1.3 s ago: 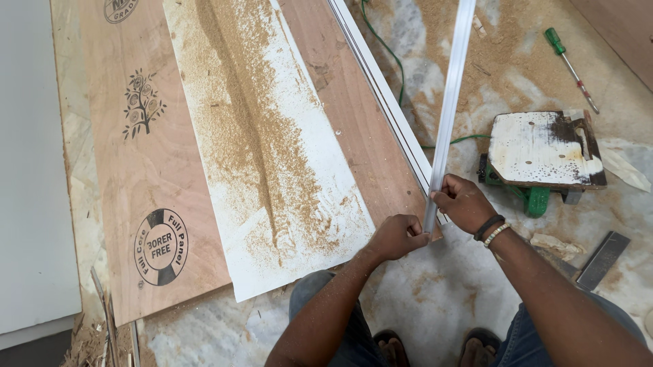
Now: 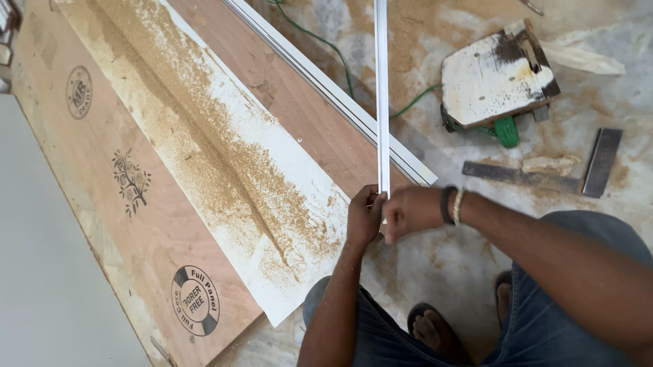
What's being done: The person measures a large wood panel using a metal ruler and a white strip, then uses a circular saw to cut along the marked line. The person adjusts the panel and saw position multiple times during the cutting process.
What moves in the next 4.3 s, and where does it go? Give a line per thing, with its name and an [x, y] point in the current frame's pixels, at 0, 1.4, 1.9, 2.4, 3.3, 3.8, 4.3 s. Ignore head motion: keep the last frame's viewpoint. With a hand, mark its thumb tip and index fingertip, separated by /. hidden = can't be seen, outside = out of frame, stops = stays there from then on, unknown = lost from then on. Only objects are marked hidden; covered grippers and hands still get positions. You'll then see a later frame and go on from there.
short white strip: [383, 102] [355, 100] [410, 84] [408, 71] [448, 83] [479, 110] [489, 115]
left hand: [383, 194]/[383, 191] [385, 168]/[389, 162] [399, 194]/[414, 202] [403, 196]/[413, 197] [406, 200]/[395, 196] [391, 190]/[386, 189] [385, 184]/[385, 176]
right hand: [393, 238]/[411, 230] [458, 198]/[449, 187] [401, 170]/[393, 171] [401, 171]/[398, 166] [411, 163]/[405, 149] [418, 149]/[416, 148] [425, 158]/[416, 143]

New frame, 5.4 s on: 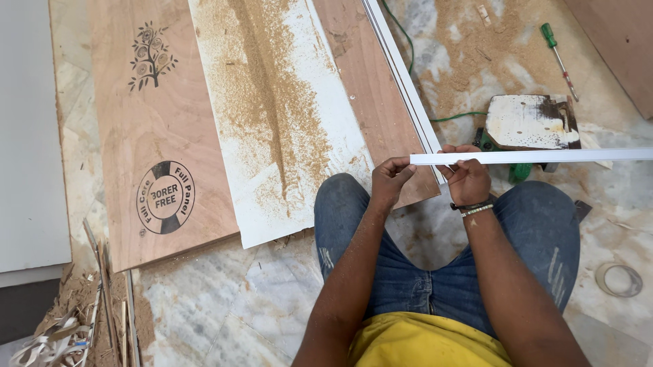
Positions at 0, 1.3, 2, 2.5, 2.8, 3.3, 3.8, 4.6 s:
short white strip: [533, 156] [520, 150] [518, 107] [510, 104] [437, 99] [245, 173] [239, 199] [238, 196]
left hand: [413, 168]/[412, 161] [396, 159]/[403, 170] [430, 193]/[423, 188] [444, 203]/[441, 194] [426, 181]/[427, 177] [282, 208]/[275, 205] [275, 241]/[262, 244] [398, 203]/[392, 187]
right hand: [464, 162]/[461, 149] [445, 163]/[442, 154] [466, 148]/[468, 145] [463, 149]/[453, 150] [458, 149]/[441, 144] [420, 171]/[420, 172] [406, 187]/[411, 185] [406, 182]/[411, 184]

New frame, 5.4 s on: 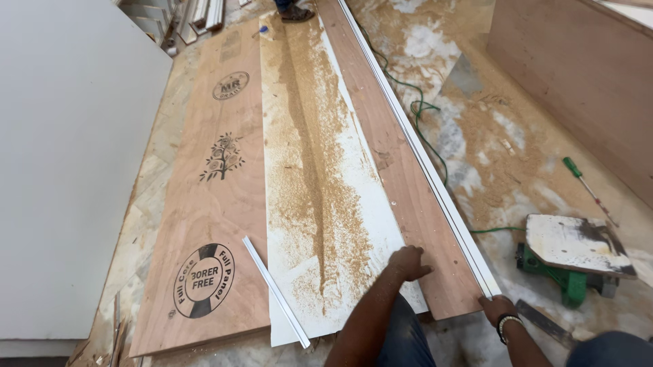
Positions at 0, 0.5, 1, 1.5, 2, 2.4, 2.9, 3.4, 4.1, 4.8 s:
long narrow plywood plank: [388, 158] [408, 192] [429, 213] [433, 208] [426, 198] [424, 184] [423, 182] stops
left hand: [430, 271]/[418, 254] [419, 259]/[398, 234] stops
right hand: [474, 290]/[488, 298] [482, 297]/[480, 311] [481, 303]/[470, 310] [479, 301]/[472, 307] [477, 302]/[472, 314] [479, 304]/[473, 315] [479, 301]/[474, 316] [479, 300]/[474, 317] [484, 307]/[475, 321] [484, 308]/[474, 321]

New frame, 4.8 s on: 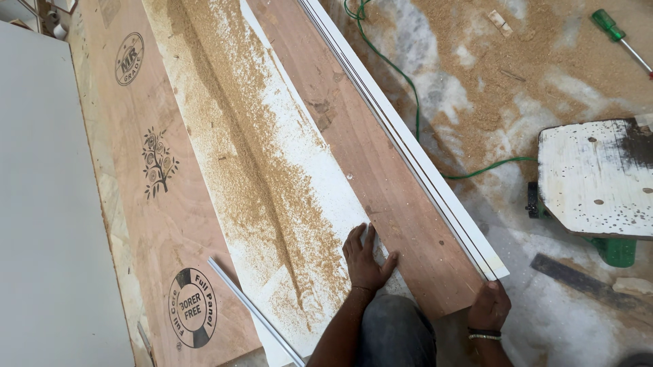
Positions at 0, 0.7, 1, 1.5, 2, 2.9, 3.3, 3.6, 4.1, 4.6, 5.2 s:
long narrow plywood plank: [365, 158] [367, 161] [367, 163] [375, 184] [381, 184] [381, 186] [379, 185] [374, 189] [379, 198] [384, 203] [379, 197]
right hand: [492, 283]/[483, 298] [493, 281]/[481, 290] [492, 281]/[481, 289] [490, 285]/[482, 294] [483, 286]/[480, 298] [475, 289]/[472, 295] [470, 292]/[468, 297] [464, 296]/[465, 301] [468, 291]/[466, 299] [472, 290]/[470, 300] [471, 292]/[472, 304]

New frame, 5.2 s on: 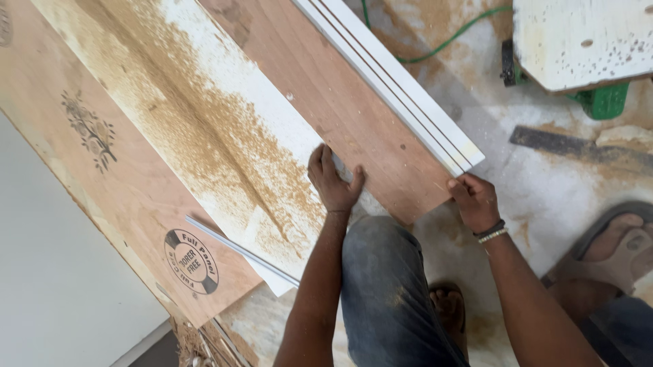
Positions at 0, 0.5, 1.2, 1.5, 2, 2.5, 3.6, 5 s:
long narrow plywood plank: [337, 104] [310, 83] [323, 100] [321, 100] [328, 105] [316, 60] [303, 66] [303, 66]
left hand: [359, 164]/[327, 144] [358, 163]/[324, 143] [356, 161]/[328, 140] [355, 162]/[328, 142] [356, 161]/[327, 141] [358, 149]/[322, 139] [353, 121]/[314, 123] [352, 117]/[313, 120]
right hand: [450, 181]/[453, 193] [448, 182]/[449, 191] [441, 186]/[442, 190] [440, 189]/[443, 192] [442, 184]/[444, 190] [446, 183]/[458, 198] [569, 91]/[545, 99] [472, 157]/[471, 171]

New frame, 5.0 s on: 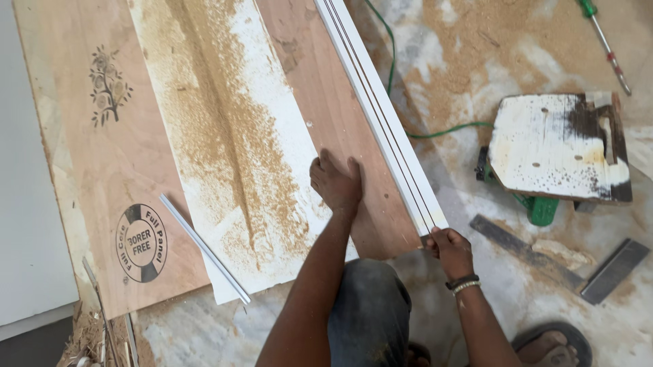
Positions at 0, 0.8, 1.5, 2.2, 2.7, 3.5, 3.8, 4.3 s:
right hand: [435, 228]/[431, 240] [433, 231]/[438, 247] [431, 230]/[437, 245] [433, 230]/[438, 246] [431, 230]/[437, 245] [440, 231]/[439, 242] [543, 232]/[516, 220] [582, 192]/[565, 182]

